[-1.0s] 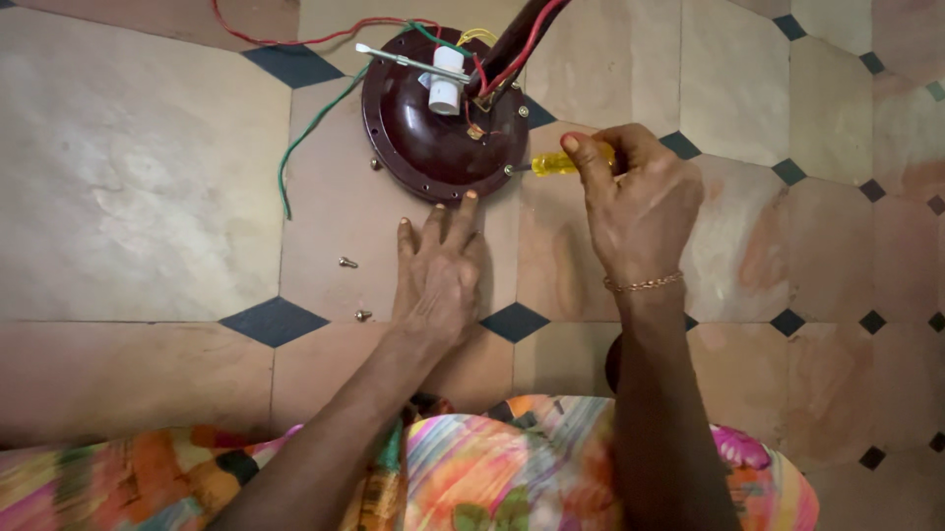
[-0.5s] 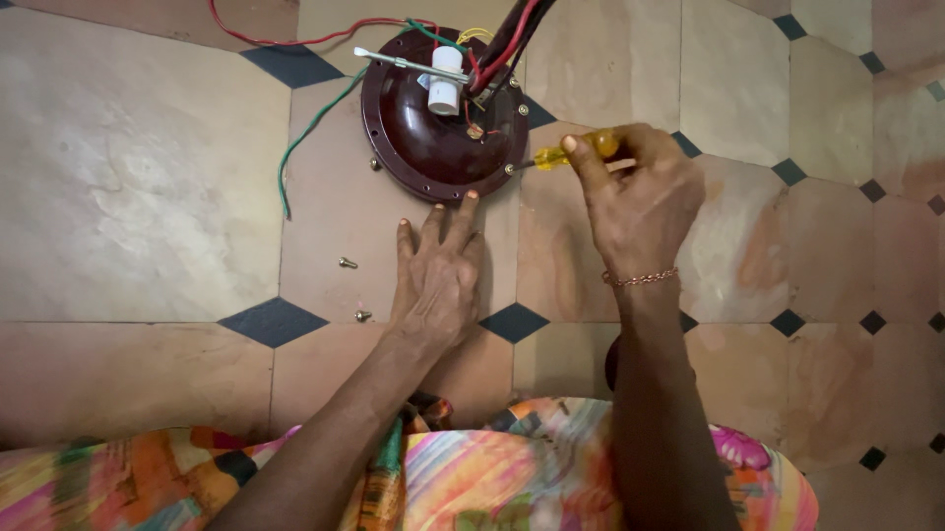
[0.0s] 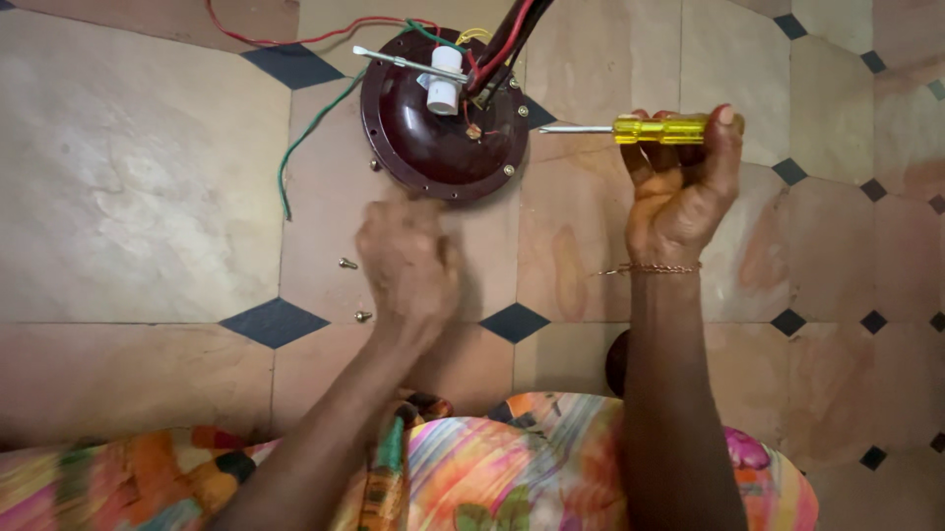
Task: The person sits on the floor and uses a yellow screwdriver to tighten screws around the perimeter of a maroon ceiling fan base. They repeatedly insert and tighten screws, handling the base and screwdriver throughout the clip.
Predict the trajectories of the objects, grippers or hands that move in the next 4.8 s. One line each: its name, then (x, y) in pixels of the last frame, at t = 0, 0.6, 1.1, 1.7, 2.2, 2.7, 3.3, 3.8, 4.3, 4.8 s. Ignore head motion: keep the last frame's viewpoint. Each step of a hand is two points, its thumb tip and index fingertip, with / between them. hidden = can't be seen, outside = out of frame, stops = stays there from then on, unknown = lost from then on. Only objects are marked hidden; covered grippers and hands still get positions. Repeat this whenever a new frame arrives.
yellow-handled screwdriver: (638, 130) (539, 187) (535, 179) (538, 169) (571, 165) (595, 141) (582, 142) (569, 144) (564, 147) (560, 137)
left hand: (443, 245)/(437, 209) (441, 253)/(397, 174) (441, 258)/(398, 176) (440, 251)/(348, 168) (438, 254)/(368, 167) (439, 256)/(377, 171) stops
right hand: (733, 122)/(698, 128) (505, 177)/(522, 162) (512, 170)/(523, 165) (515, 164)/(528, 161) (535, 154)/(543, 155) (614, 114)/(642, 83) (599, 116)/(627, 92) (563, 125)/(593, 109) (582, 120)/(591, 103) (564, 121)/(595, 68)

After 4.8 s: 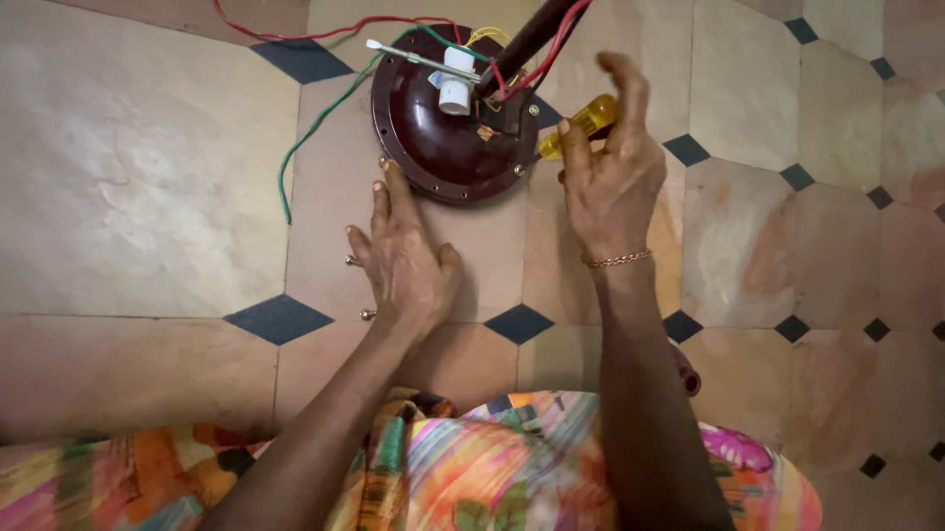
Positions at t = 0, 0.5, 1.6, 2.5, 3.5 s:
yellow-handled screwdriver: (569, 133) (581, 140) (582, 146) (581, 144) (593, 156)
right hand: (573, 117)/(606, 64) (619, 118)/(604, 86) (599, 112)/(620, 108) (606, 107)/(617, 103) (608, 132)/(625, 128)

